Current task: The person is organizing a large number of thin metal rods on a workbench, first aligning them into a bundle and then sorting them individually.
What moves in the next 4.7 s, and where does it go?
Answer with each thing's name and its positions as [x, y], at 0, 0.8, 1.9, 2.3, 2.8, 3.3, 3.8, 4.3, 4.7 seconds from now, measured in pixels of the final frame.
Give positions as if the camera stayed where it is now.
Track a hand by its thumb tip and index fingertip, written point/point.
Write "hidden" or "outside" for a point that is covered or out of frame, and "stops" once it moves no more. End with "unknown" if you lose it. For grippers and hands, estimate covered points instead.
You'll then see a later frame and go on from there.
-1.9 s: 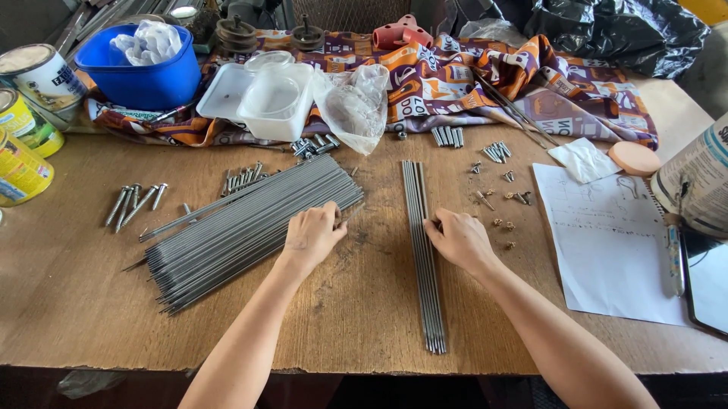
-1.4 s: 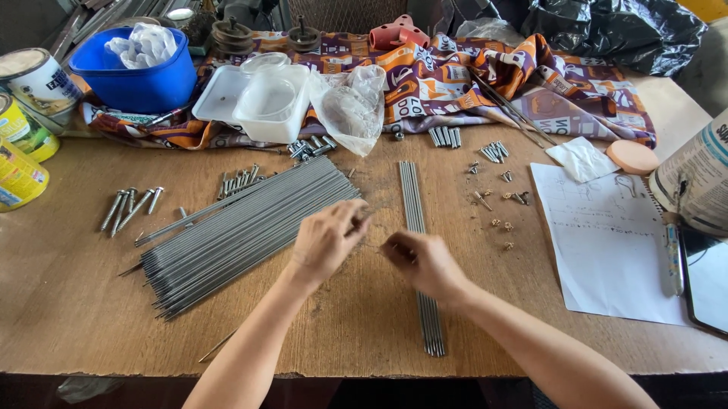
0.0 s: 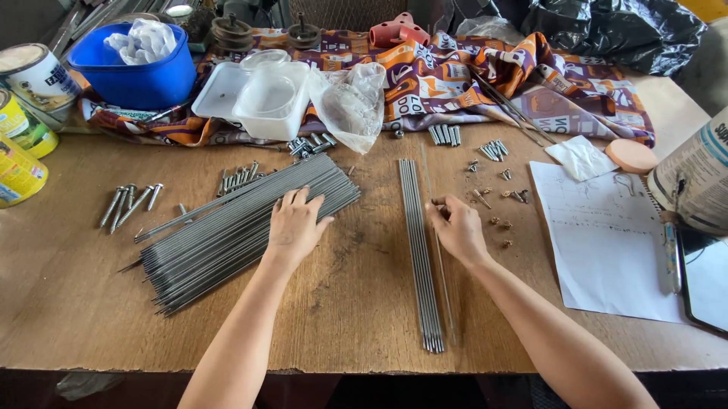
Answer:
thin gray metal rod: hidden hidden [389, 235] [449, 229] [441, 238] [435, 244] [433, 245] hidden hidden
left hand: [329, 219]/[320, 200] [301, 212]/[300, 209] [407, 247]/[414, 241] [315, 191]/[307, 178] [302, 204]/[294, 190] [300, 210]/[298, 199] [295, 217]/[299, 208] [298, 212]/[298, 204] [301, 216]/[298, 206]
right hand: [425, 209]/[429, 207] [419, 220]/[422, 209] [395, 244]/[388, 248] [444, 197]/[441, 205] [418, 217]/[428, 221] [415, 224]/[418, 220] [417, 214]/[418, 213] [423, 210]/[424, 209] [422, 210]/[422, 208]

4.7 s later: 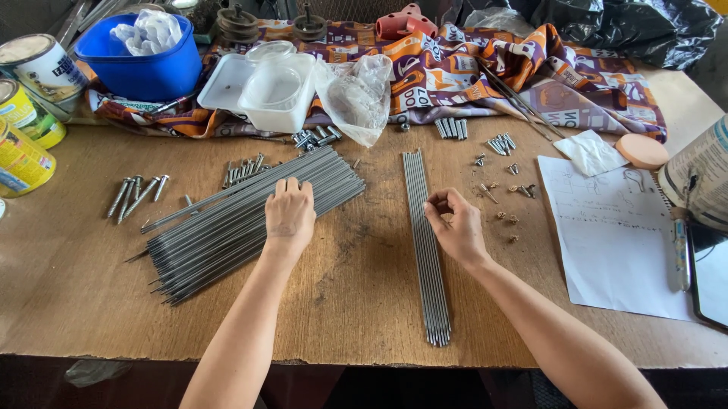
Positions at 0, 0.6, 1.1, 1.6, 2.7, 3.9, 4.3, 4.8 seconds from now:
thin gray metal rod: hidden [394, 225] [399, 220] [435, 239] [432, 239] hidden hidden hidden
thin gray metal rod: hidden hidden hidden hidden [266, 203] [447, 226] [432, 237] [427, 241]
left hand: [305, 210]/[303, 199] [410, 229]/[420, 224] [390, 214]/[395, 207] [323, 198]/[316, 183] [299, 192]/[305, 177] [322, 190]/[309, 167] [315, 203]/[308, 187] [305, 214]/[309, 196]
right hand: [428, 206]/[428, 204] [396, 240]/[392, 235] [427, 214]/[416, 214] [430, 200]/[438, 214] [414, 214]/[425, 207] [464, 179]/[453, 193] [426, 190]/[432, 200] [415, 195]/[428, 205]

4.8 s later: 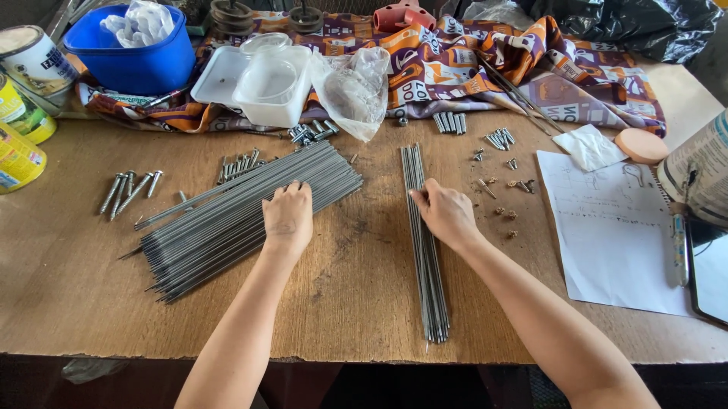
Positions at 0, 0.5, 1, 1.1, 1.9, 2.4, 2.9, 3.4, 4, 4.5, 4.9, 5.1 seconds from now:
thin gray metal rod: hidden hidden [278, 188] [292, 190] [323, 196] [349, 200] [405, 227] [435, 234] [431, 239] hidden hidden hidden
left hand: [301, 211]/[305, 193] [302, 207]/[304, 202] [310, 182]/[319, 174] [319, 183]/[332, 176] [349, 195]/[363, 178] [367, 205]/[383, 194] [412, 237]/[422, 227] [289, 176]/[286, 161] [271, 187]/[275, 176] [263, 180]/[269, 165] [268, 184]/[273, 176] [272, 188]/[274, 179]
right hand: [413, 192]/[426, 202] [413, 211]/[420, 208] [417, 204]/[423, 196] [419, 208]/[422, 197] [417, 208]/[421, 192] [407, 208]/[412, 205] [389, 236]/[386, 237] [432, 193]/[433, 202] [415, 211]/[426, 221] stops

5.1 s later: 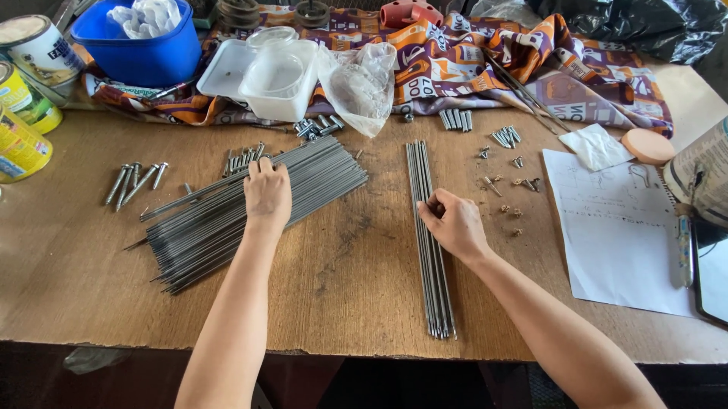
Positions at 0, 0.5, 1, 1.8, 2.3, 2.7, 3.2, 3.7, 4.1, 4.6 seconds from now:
thin gray metal rod: [242, 182] [303, 189] [393, 198] [434, 236] [436, 238] hidden hidden hidden hidden hidden
thin gray metal rod: hidden hidden hidden hidden hidden [257, 175] [387, 201] [457, 212] [433, 238] [432, 237]
left hand: [277, 182]/[279, 174] [338, 177]/[342, 172] [395, 213]/[403, 194] [279, 186]/[280, 178] [270, 182]/[278, 176] [290, 170]/[295, 157] [390, 209]/[398, 196] [347, 172]/[348, 163] [303, 184]/[291, 169] [283, 188]/[292, 176]
right hand: [420, 205]/[429, 216] [403, 217]/[404, 218] [423, 200]/[410, 197] [421, 194]/[431, 203] [419, 196]/[429, 205] [428, 191]/[431, 198] [404, 209]/[393, 202] [482, 165]/[470, 180] [423, 198]/[436, 210] [423, 193]/[436, 207]

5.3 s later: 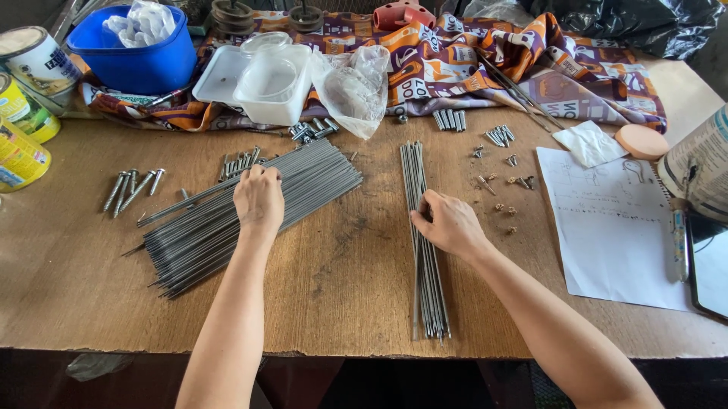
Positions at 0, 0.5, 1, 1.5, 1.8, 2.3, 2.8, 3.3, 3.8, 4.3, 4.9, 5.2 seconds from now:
thin gray metal rod: [243, 186] [294, 176] [398, 218] [448, 206] [432, 227] [429, 233] hidden hidden hidden hidden hidden hidden
thin gray metal rod: hidden hidden hidden hidden hidden hidden [261, 181] [401, 212] [463, 198] [432, 232] hidden hidden
left hand: [277, 183]/[278, 180] [312, 170]/[317, 164] [399, 222]/[407, 220] [331, 174]/[330, 160] [282, 185]/[282, 173] [282, 186]/[285, 183] [289, 176]/[295, 168] [402, 215]/[406, 201] [316, 164]/[315, 152] [282, 180]/[279, 173] [283, 186]/[279, 184] [283, 167]/[279, 162]
right hand: [411, 216]/[423, 219] [414, 222]/[425, 219] [394, 224]/[386, 221] [449, 180]/[437, 192] [425, 199]/[434, 215] [417, 204]/[429, 215] [416, 204]/[426, 214] [393, 219]/[384, 218] [474, 165]/[461, 177] [421, 201]/[431, 213] [418, 202]/[428, 208] [418, 198]/[430, 207]

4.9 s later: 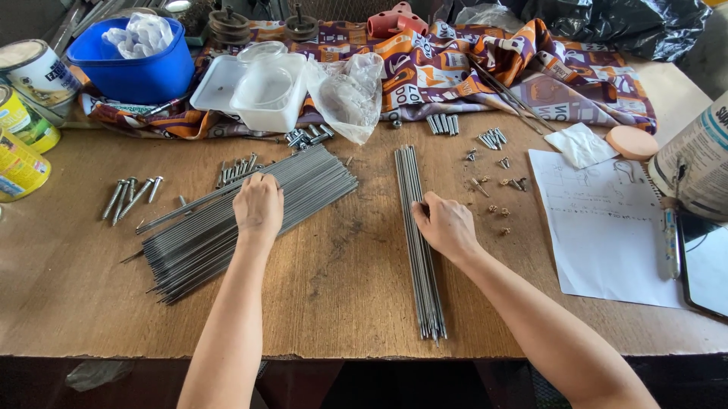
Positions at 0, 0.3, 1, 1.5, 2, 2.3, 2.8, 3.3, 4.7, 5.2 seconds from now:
thin gray metal rod: hidden [246, 183] [380, 206] [444, 230] [429, 239] [428, 238] hidden hidden hidden hidden
thin gray metal rod: hidden hidden hidden hidden hidden hidden hidden hidden [275, 195] [359, 221]
left hand: [281, 194]/[276, 193] [280, 175]/[275, 171] [384, 217]/[386, 200] [293, 187]/[284, 174] [295, 196]/[293, 191] [295, 196]/[294, 193] [295, 195]/[295, 191] [295, 195]/[296, 191] [310, 180]/[316, 175] [380, 221]/[394, 210]
right hand: [414, 208]/[424, 214] [414, 204]/[425, 213] [408, 206]/[394, 201] [435, 187]/[440, 203] [420, 191]/[431, 208] [416, 202]/[427, 208] [415, 207]/[425, 208] [400, 219]/[425, 203] [396, 214]/[416, 201] [396, 216]/[386, 216]

